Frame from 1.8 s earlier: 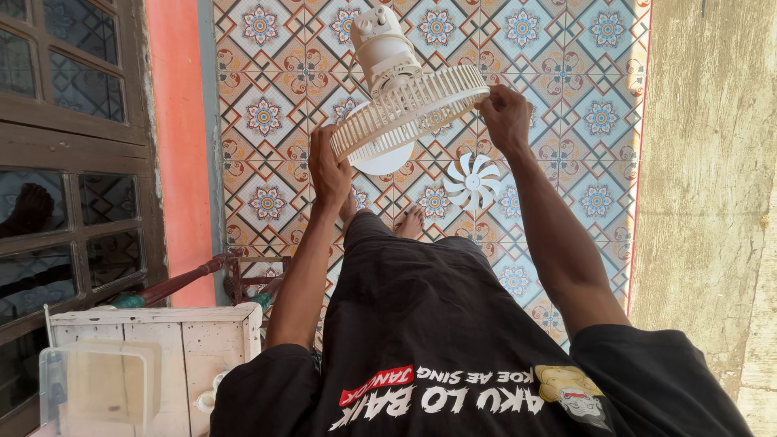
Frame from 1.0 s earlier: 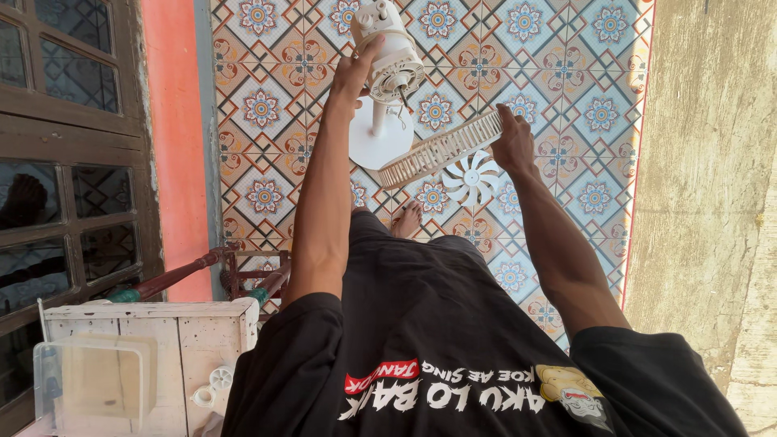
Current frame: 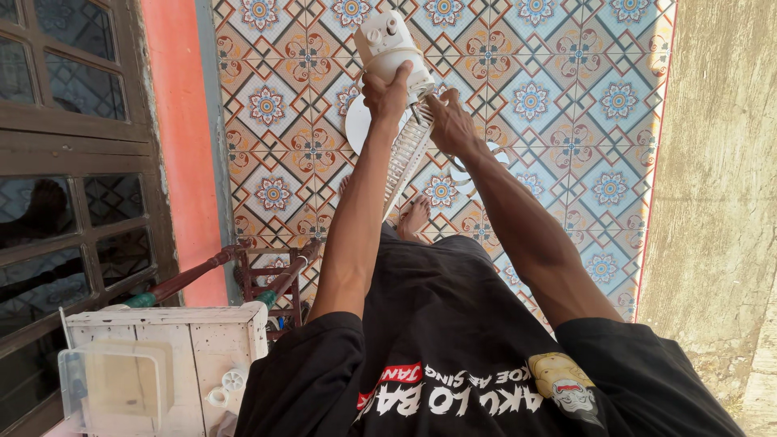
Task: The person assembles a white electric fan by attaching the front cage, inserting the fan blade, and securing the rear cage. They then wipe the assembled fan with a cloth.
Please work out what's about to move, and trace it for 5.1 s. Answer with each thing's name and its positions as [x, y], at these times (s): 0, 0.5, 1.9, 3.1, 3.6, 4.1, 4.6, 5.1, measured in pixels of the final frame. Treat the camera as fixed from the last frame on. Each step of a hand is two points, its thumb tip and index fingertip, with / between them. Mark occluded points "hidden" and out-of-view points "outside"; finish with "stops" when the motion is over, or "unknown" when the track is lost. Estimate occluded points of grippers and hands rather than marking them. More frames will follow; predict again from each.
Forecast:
cream rear fan cage: [407, 158] [412, 155] [413, 124] [420, 103] [430, 131] [421, 110] [419, 95] [417, 88]
left hand: [411, 67]/[376, 74] [410, 63]/[375, 68] [343, 113]/[345, 116] [349, 136]/[351, 131] [361, 112]/[358, 97] [342, 120]/[337, 110] [351, 124]/[342, 110] [353, 126]/[341, 111]
right hand: [441, 119]/[427, 104] [447, 121]/[433, 93] [483, 87]/[498, 70] [506, 60]/[497, 40] [440, 82]/[441, 46] [499, 78]/[497, 63] [492, 59]/[487, 39] [484, 49]/[478, 26]

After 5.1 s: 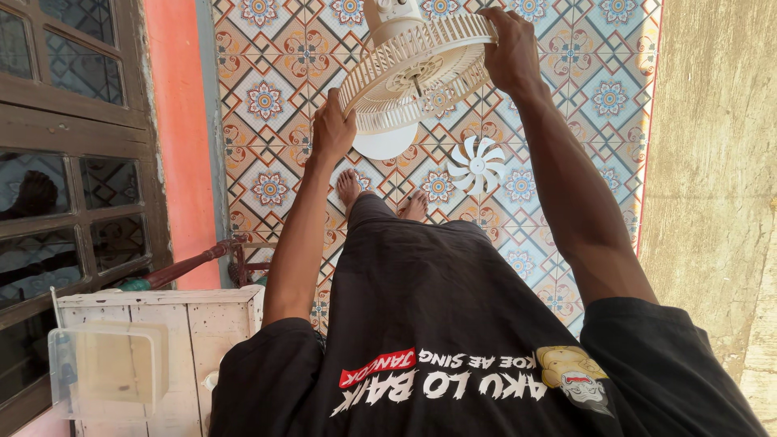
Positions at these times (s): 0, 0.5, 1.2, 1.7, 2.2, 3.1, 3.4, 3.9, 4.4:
cream rear fan cage: [418, 73] [413, 80] [456, 103] [456, 103] [456, 103] [456, 103] [456, 103] [456, 103] [348, 122]
white plastic locking ring: [195, 401] [195, 401] [195, 401] [195, 401] [195, 401] [158, 351] [206, 261] [352, 165] [366, 150]
left hand: [352, 109]/[341, 94] [365, 110]/[332, 84] [362, 116]/[300, 76] [266, 212]/[220, 194] [186, 324]/[175, 321] [196, 293]/[193, 283] [246, 221]/[238, 215] [292, 168]/[280, 153] [293, 155]/[266, 115]
right hand: [486, 37]/[481, 12] [475, 50]/[479, 15] [412, 94]/outside [283, 203]/[258, 186] [225, 315]/[213, 311] [205, 263]/[210, 269] [259, 202]/[258, 202] [366, 152]/[375, 133] [356, 136]/[380, 121]

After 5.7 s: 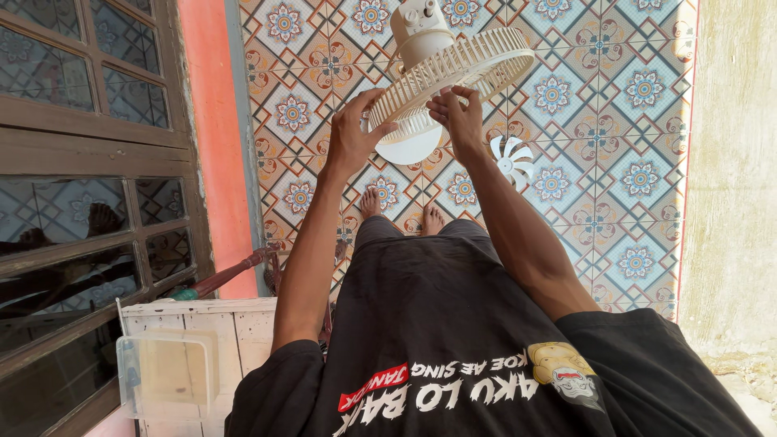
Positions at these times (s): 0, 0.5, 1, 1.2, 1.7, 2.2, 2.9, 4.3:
right hand: [446, 89]/[452, 90] [454, 92]/[438, 104] [452, 88]/[456, 95] [437, 101]/[452, 97] [457, 97]/[446, 104] [461, 90]/[443, 100] [439, 103]/[457, 88] [453, 93]/[448, 99]

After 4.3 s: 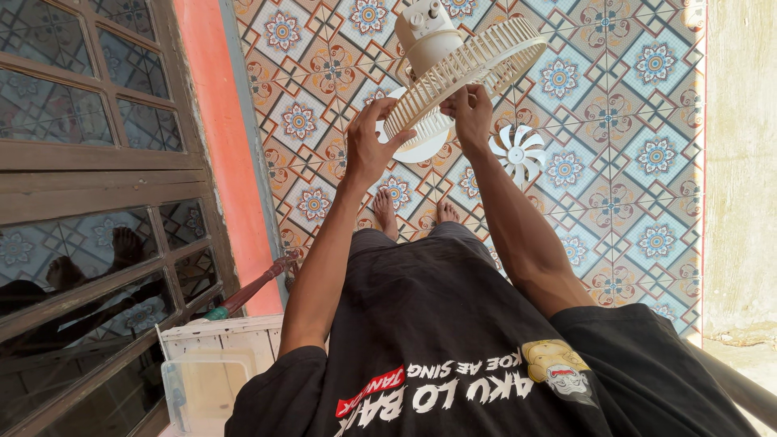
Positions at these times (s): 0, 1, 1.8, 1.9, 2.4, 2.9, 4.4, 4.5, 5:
right hand: [462, 83]/[457, 90] [457, 88]/[458, 92] [465, 83]/[448, 97] [466, 85]/[447, 99] [468, 80]/[447, 98] [458, 86]/[453, 96] [465, 89]/[440, 109] [466, 88]/[440, 109] [466, 88]/[450, 101]

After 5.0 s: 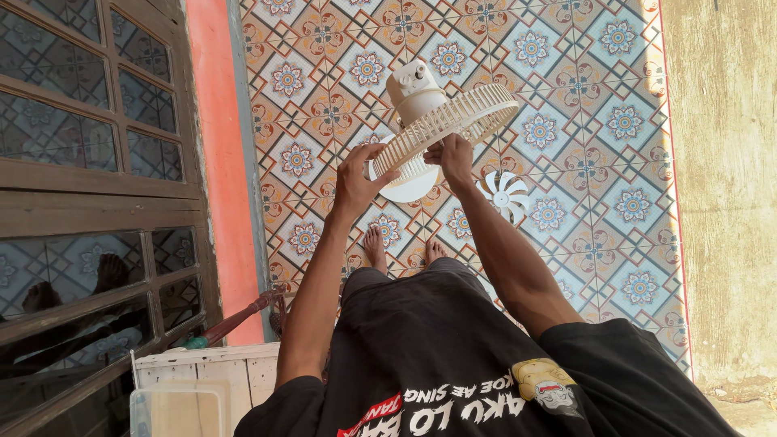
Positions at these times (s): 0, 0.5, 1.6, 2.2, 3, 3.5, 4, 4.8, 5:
white plastic locking ring: hidden hidden [449, 146] hidden hidden hidden hidden [434, 143] hidden
left hand: [397, 175]/[382, 149] [392, 175]/[383, 144] [395, 175]/[390, 142] [396, 178]/[388, 142] [393, 172]/[387, 138] [387, 175]/[385, 138] [386, 171]/[385, 133] [384, 175]/[378, 142] [383, 175]/[376, 143]
right hand: [449, 132]/[435, 143] [440, 142]/[444, 143] [431, 143]/[453, 140] [437, 139]/[450, 138] [443, 131]/[438, 146] [439, 130]/[435, 145] [447, 131]/[427, 139] [443, 130]/[423, 147] [446, 136]/[432, 145]

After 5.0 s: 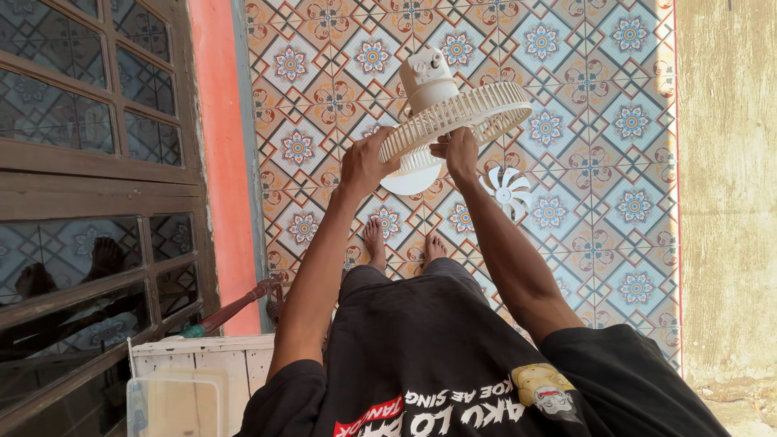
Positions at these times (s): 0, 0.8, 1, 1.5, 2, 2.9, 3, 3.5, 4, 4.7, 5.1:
cream rear fan cage: [454, 123] [453, 124] [452, 124] [452, 121] [448, 126] [447, 127] [447, 127] [469, 137] stops
white spoked blade cap: hidden hidden hidden hidden hidden [273, 414] [273, 414] [273, 414] [273, 414] [245, 414] [208, 436]
left hand: [397, 162]/[391, 128] [398, 166]/[393, 128] [398, 165]/[394, 129] [397, 155]/[388, 124] [392, 157]/[384, 128] [395, 159]/[384, 129] [395, 160]/[384, 128] [395, 162]/[372, 133] [347, 214]/[332, 202] [254, 309]/[248, 304] [251, 307]/[246, 302]
right hand: [461, 123]/[444, 132] [456, 121]/[443, 135] [455, 119]/[442, 132] [463, 124]/[441, 136] [444, 129]/[441, 130] [444, 118]/[442, 130] [443, 118]/[438, 133] [439, 141]/[427, 150] [368, 190]/[362, 192] [310, 322]/[284, 312] [288, 327]/[267, 307]

